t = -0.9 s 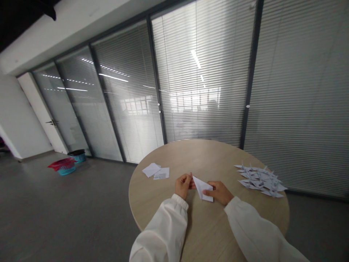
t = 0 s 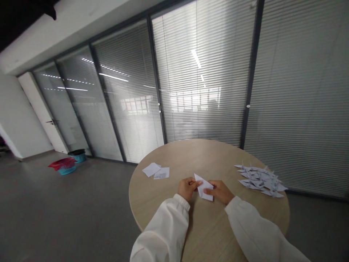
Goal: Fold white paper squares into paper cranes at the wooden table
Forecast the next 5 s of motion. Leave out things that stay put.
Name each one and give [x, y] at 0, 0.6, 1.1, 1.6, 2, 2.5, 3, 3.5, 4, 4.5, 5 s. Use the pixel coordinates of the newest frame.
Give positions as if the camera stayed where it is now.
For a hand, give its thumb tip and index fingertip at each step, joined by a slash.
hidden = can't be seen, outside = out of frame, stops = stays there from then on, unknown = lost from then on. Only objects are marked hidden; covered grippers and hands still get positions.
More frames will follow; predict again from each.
partly folded white paper crane: [204, 188] [204, 187] [204, 187] [205, 183] [206, 180] [205, 180] [204, 177] [204, 177] [200, 180] [203, 188] [201, 185]
left hand: [203, 182]/[200, 186] [203, 182]/[201, 185] [202, 182]/[199, 188] [202, 182]/[199, 194] [202, 181]/[200, 193] [200, 180]/[199, 192] [203, 187]/[198, 171] [199, 180]/[200, 172] [196, 175]/[197, 179] [203, 184]/[201, 187] [198, 178]/[198, 182]
right hand: [203, 191]/[204, 190] [203, 189]/[204, 191] [203, 189]/[204, 192] [204, 188]/[203, 189] [206, 183]/[203, 184] [208, 179]/[204, 182] [209, 178]/[207, 182] [208, 178]/[206, 184] [206, 182]/[206, 189] [205, 183]/[208, 180] [207, 182]/[204, 177]

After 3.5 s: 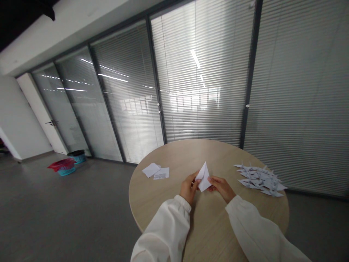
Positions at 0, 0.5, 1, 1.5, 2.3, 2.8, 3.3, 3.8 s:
partly folded white paper crane: [204, 178] [200, 180] [204, 188] [202, 185] [200, 186] stops
left hand: [200, 180]/[200, 172] [196, 176]/[197, 179] [203, 184]/[202, 187] [199, 178]/[198, 182] [194, 175]/[199, 179] [195, 176]/[198, 177] [193, 174]/[198, 178] [199, 180]/[196, 183]
right hand: [209, 178]/[206, 184] [206, 182]/[206, 189] [206, 183]/[208, 180] [207, 182]/[205, 177] [208, 184]/[203, 181] [209, 186]/[203, 187] [209, 186]/[203, 188] [207, 188]/[201, 191]

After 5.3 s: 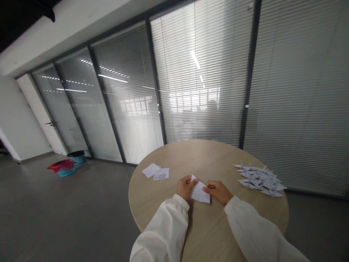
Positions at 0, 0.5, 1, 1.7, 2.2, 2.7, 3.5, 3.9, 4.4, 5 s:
partly folded white paper crane: [200, 191] [199, 193] [199, 193] [199, 192] [202, 195] [205, 199] [202, 193] [201, 192] stops
left hand: [200, 179]/[197, 183] [198, 178]/[196, 182] [196, 176]/[197, 182] [196, 176]/[193, 182] [203, 184]/[200, 188] [204, 186]/[201, 191] [201, 181]/[198, 186] [199, 180]/[197, 184] [200, 181]/[197, 183] [195, 177]/[197, 185]

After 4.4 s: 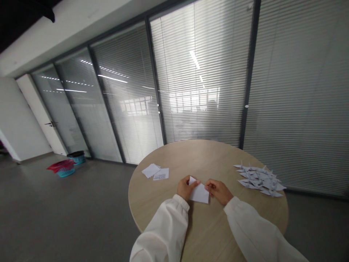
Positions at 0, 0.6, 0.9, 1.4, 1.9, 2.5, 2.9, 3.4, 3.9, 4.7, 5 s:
partly folded white paper crane: [200, 192] [199, 190] [202, 189] [205, 192] [200, 185] [199, 180] [201, 180] [203, 182] [203, 181] [206, 184] [207, 180]
left hand: [200, 181]/[197, 183] [195, 177]/[197, 185] [195, 176]/[196, 186] [200, 180]/[203, 186] [199, 181]/[201, 185] [197, 179]/[199, 181] [200, 183]/[203, 182] [202, 184]/[205, 186] [205, 189]/[205, 187] [206, 190]/[207, 193] [205, 190]/[204, 188]
right hand: [205, 187]/[206, 190] [206, 185]/[205, 188] [208, 181]/[207, 182] [209, 179]/[208, 176] [208, 183]/[202, 179] [203, 189]/[202, 187] [206, 184]/[206, 183] [206, 183]/[209, 184] [206, 185]/[209, 181] [206, 186]/[208, 170] [209, 181]/[210, 171]

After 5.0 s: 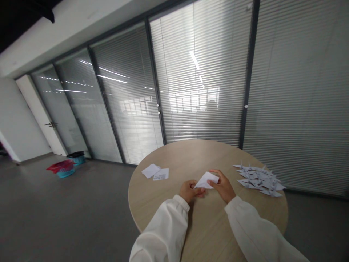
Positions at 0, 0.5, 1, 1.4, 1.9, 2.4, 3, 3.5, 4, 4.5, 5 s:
left hand: [205, 190]/[203, 188] [197, 178]/[198, 179] [196, 179]/[197, 179] [196, 177]/[197, 180] [199, 179]/[198, 182] [197, 178]/[198, 181] [192, 178]/[195, 181] [196, 177]/[194, 183] [196, 178]/[194, 182] [198, 179]/[197, 184] [200, 181]/[200, 184]

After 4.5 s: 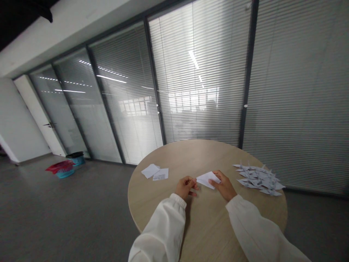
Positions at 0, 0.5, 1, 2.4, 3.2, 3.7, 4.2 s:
partly folded white paper crane: [208, 179] [207, 180] [204, 183] [204, 182] [204, 186] [202, 190] [202, 191]
left hand: [197, 179]/[196, 183] [200, 180]/[199, 184] [197, 178]/[198, 183] [201, 184]/[198, 191] [200, 182]/[201, 188] stops
right hand: [210, 180]/[211, 174] [209, 180]/[210, 175] [206, 184]/[207, 178] [204, 187]/[204, 180] [203, 190]/[201, 181] [201, 195]/[199, 185] [201, 197]/[199, 187]

